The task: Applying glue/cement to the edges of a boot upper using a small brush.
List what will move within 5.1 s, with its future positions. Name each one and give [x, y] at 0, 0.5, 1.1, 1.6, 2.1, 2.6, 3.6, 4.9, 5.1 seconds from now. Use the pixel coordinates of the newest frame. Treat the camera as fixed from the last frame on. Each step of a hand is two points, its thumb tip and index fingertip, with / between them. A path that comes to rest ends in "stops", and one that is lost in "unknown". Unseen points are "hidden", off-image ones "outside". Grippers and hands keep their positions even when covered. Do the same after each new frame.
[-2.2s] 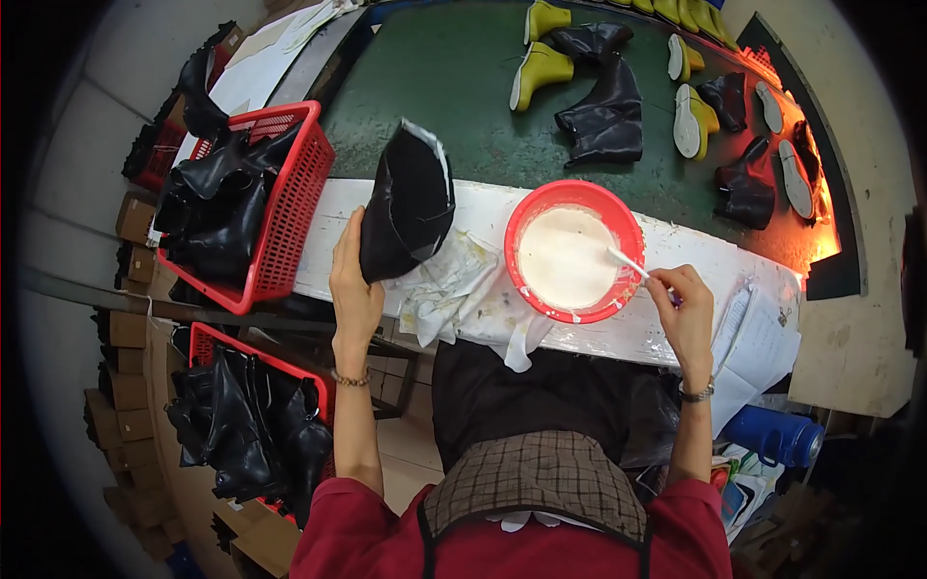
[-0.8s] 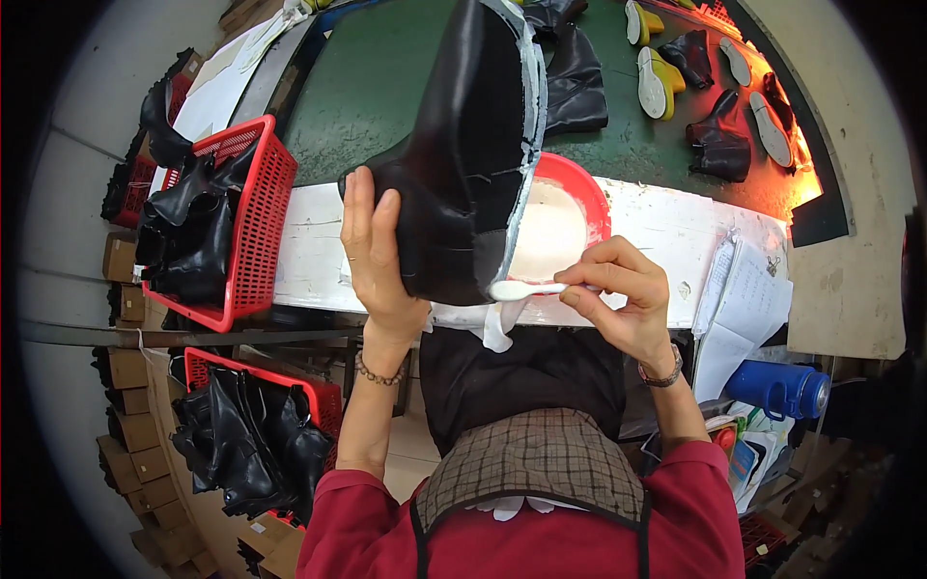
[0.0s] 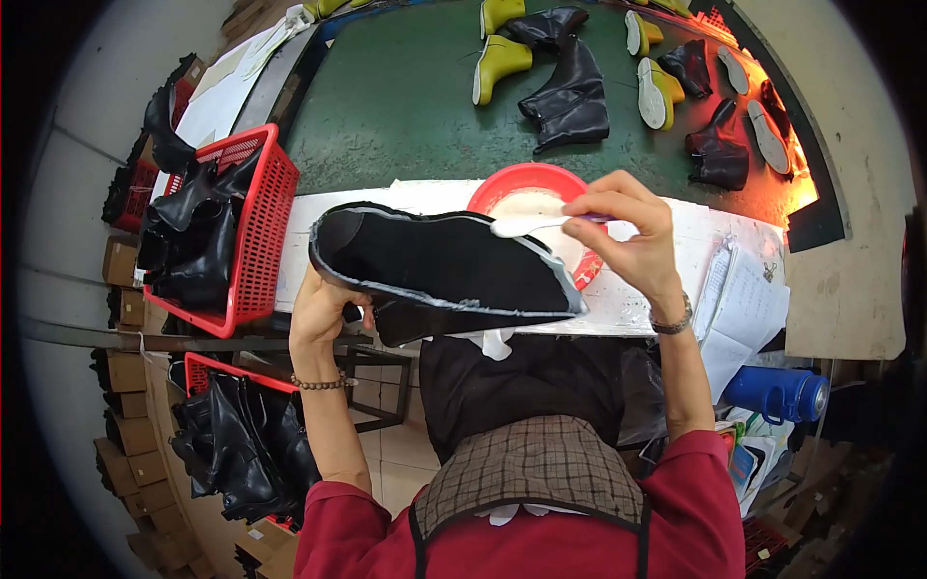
white toothbrush with purple handle: [545, 223] [548, 217] [527, 218] [642, 147] [652, 214] [643, 208] [638, 221] [620, 206] [584, 220]
black boot upper: [435, 268] [462, 289] [526, 310] [408, 182] [426, 75] [438, 40] stops
black boot upper: [167, 133] [167, 133] [167, 133] [167, 133] [167, 133] [167, 133] [153, 120] [370, 211] [346, 225]
left hand: [364, 294]/[365, 254] [380, 266]/[386, 239] [441, 324]/[462, 291] [379, 261]/[382, 235] [433, 120]/[427, 105] [270, 99]/[265, 82] [161, 159]/[159, 144] [394, 214]/[342, 168] [337, 218]/[330, 200]
right hand: [571, 220]/[574, 204] [575, 215]/[571, 201] [555, 213]/[556, 196] [646, 171]/[637, 166] [652, 234]/[648, 229] [642, 224]/[635, 222] [638, 241]/[641, 238] [625, 227]/[620, 222] [597, 228]/[598, 220]

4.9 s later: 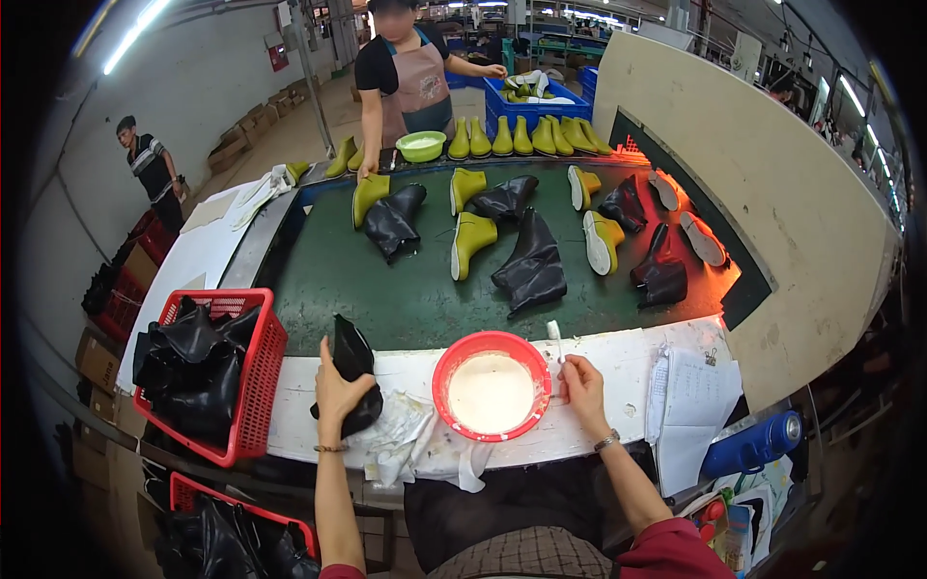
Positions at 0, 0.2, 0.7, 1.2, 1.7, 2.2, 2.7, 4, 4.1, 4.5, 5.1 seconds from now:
white toothbrush with purple handle: [558, 350] [525, 370] [551, 389] [488, 378] [494, 394] [493, 374] [504, 376] [497, 399] [491, 400] [520, 349] [485, 437]
black boot upper: [353, 376] [336, 386] [379, 416] [432, 454] [392, 417] [389, 419] [357, 394] [410, 381] [425, 381] [438, 387] [408, 366]
left hand: [370, 379]/[325, 338] [325, 381]/[317, 365] [385, 411]/[383, 397] [435, 448]/[435, 429] [383, 394]/[384, 383] [375, 393]/[380, 383] [352, 365]/[339, 351] [393, 432]/[381, 388] [410, 437]/[394, 393] [424, 444]/[392, 405] [405, 407]/[378, 369]
right hand: [564, 366]/[561, 364] [537, 374]/[536, 367] [563, 400]/[567, 390] [511, 380]/[504, 366] [507, 401]/[502, 388] [503, 381]/[499, 367] [517, 380]/[515, 373] [515, 402]/[514, 387] [505, 408]/[504, 393] [531, 358]/[531, 347] [505, 441]/[498, 424]

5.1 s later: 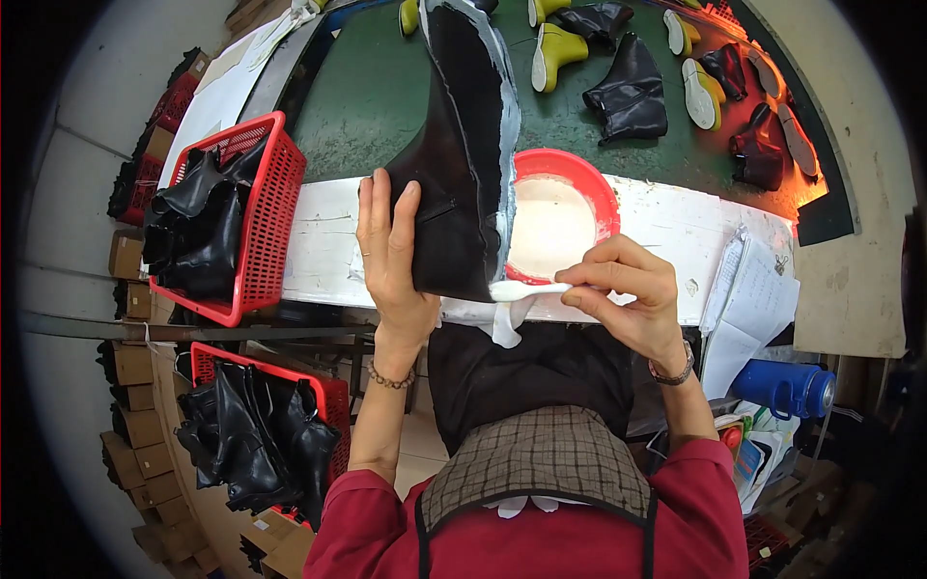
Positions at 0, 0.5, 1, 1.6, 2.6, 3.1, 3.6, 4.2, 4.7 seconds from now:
white toothbrush with purple handle: [546, 288] [581, 225] [564, 206] [548, 189] [583, 217] [573, 190] [483, 175] [651, 190] [648, 194]
black boot upper: [456, 166] [394, 226] [445, 261] [498, 286] [474, 298] [458, 254] [510, 295] [440, 100] [457, 101]
left hand: [443, 236]/[408, 183] [348, 276]/[342, 265] [366, 294]/[364, 275] [415, 302]/[421, 267] [383, 294]/[380, 254] [376, 277]/[378, 252] [445, 313]/[455, 296] [425, 129]/[422, 106] [209, 184]/[171, 200]
right hand: [569, 297]/[566, 273] [597, 227]/[603, 224] [590, 215]/[588, 198] [576, 193]/[569, 178] [595, 221]/[590, 207] [595, 201]/[589, 180] [526, 165]/[519, 148] [651, 204]/[643, 207] [651, 212]/[647, 210]

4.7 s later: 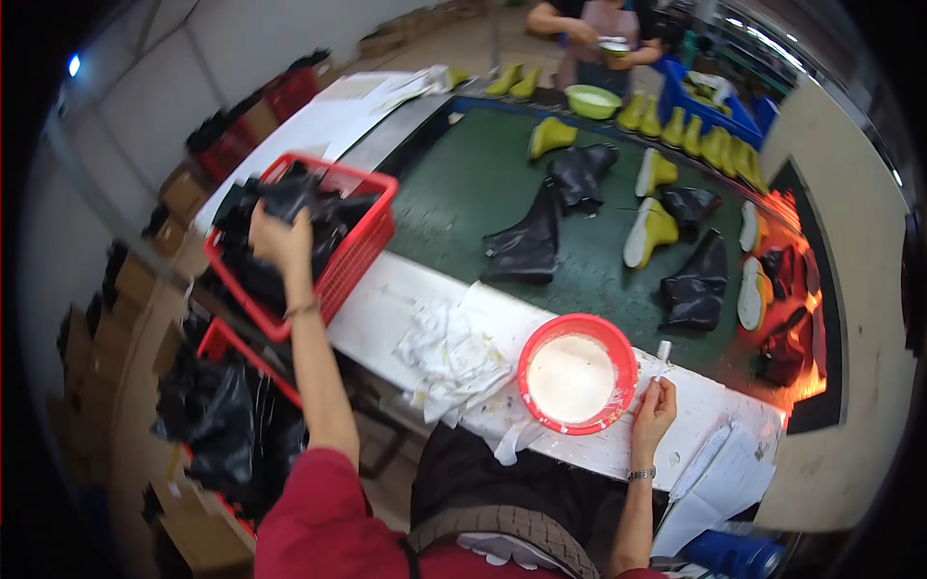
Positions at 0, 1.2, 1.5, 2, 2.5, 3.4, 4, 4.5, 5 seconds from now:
white toothbrush with purple handle: [660, 368] [635, 366] [596, 374] [628, 401] [597, 396] [650, 424] [650, 424] [640, 403] [605, 393]
black boot upper: [293, 198] [423, 343] [410, 342] [448, 387] [511, 420] [491, 370] [463, 332] [474, 328] [498, 327]
left hand: [298, 208]/[259, 200] [449, 308]/[431, 258] [429, 348]/[405, 280] [446, 362]/[463, 336] [506, 386]/[502, 398] [470, 346]/[473, 318] [438, 400]/[430, 323] [462, 380]/[433, 327] [474, 378]/[455, 325]
right hand: [658, 384]/[655, 381] [645, 377]/[651, 372] [604, 380]/[611, 381] [640, 411]/[643, 403] [613, 404]/[617, 389] [592, 388]/[609, 359] [455, 413]/[444, 382] [638, 404]/[648, 379] [617, 402]/[621, 396]

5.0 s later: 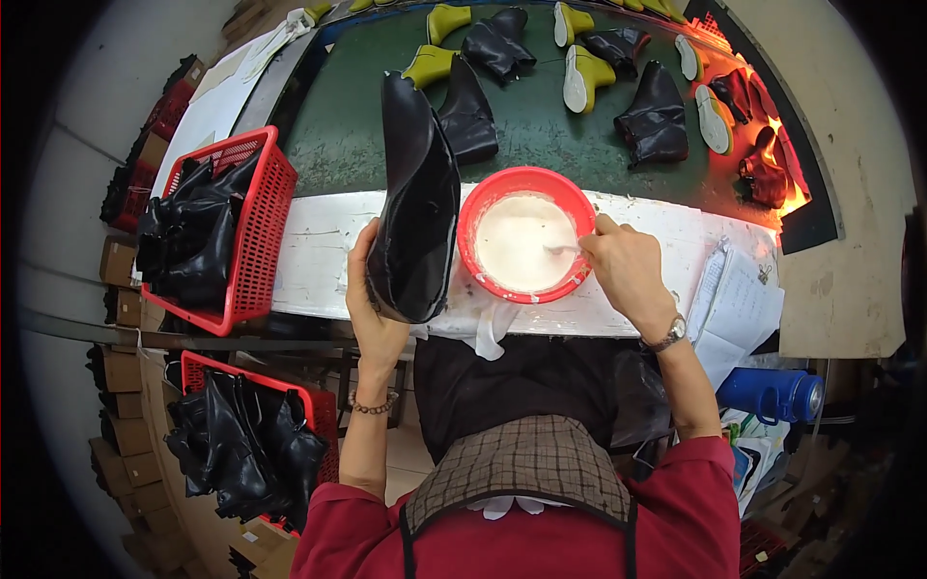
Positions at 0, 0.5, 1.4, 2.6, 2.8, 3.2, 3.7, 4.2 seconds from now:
white toothbrush with purple handle: [571, 248] [566, 256] [569, 243] [545, 268] [527, 295] [563, 237] [549, 217] [551, 212]
black boot upper: [416, 210] [443, 213] [441, 213] [454, 197] [449, 187] [364, 223] [429, 283] [427, 279]
left hand: [417, 277]/[375, 228] [433, 282]/[403, 229] [434, 280]/[395, 226] [441, 269]/[404, 223] [447, 263]/[390, 213] [367, 304]/[364, 280] [350, 349]/[383, 324] [334, 357]/[370, 315]
right hand: [590, 255]/[591, 247] [587, 261]/[591, 249] [592, 254]/[597, 246] [570, 278]/[572, 256] [563, 301]/[562, 279] [579, 236]/[585, 235] [571, 225]/[571, 205] [575, 219]/[571, 204]

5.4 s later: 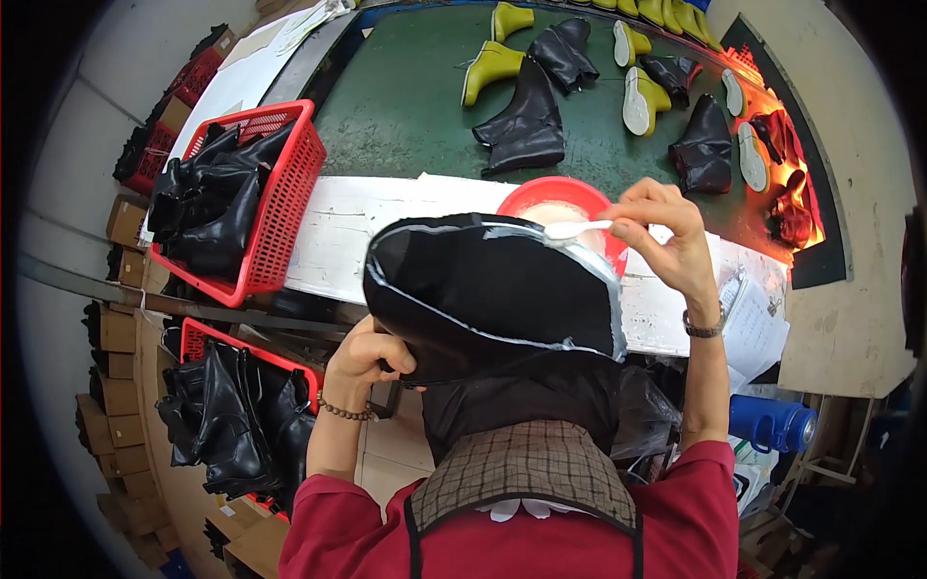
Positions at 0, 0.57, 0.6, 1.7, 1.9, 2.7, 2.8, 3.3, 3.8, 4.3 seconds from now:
white toothbrush with purple handle: [587, 226] [529, 219] [521, 218] [651, 218] [659, 219] [646, 208] stops
black boot upper: [485, 297] [529, 325] [533, 332] [397, 116] [437, 62] [426, 46] stops
black boot upper: hidden hidden hidden hidden hidden [176, 188] [185, 173] [207, 128] [211, 147] [211, 147]
left hand: [390, 367]/[425, 344] [442, 372]/[479, 329] [446, 372]/[482, 328] [395, 143]/[403, 143] [442, 82]/[435, 77] [160, 193]/[158, 202] [159, 180]/[155, 183] [161, 171]/[152, 136] [233, 260]/[232, 206] [201, 208]/[191, 198]
right hand: [614, 228]/[610, 216] [567, 208]/[561, 192] [560, 206]/[554, 189] [652, 233]/[646, 236] [657, 237]/[651, 239] [647, 225]/[642, 228] stops

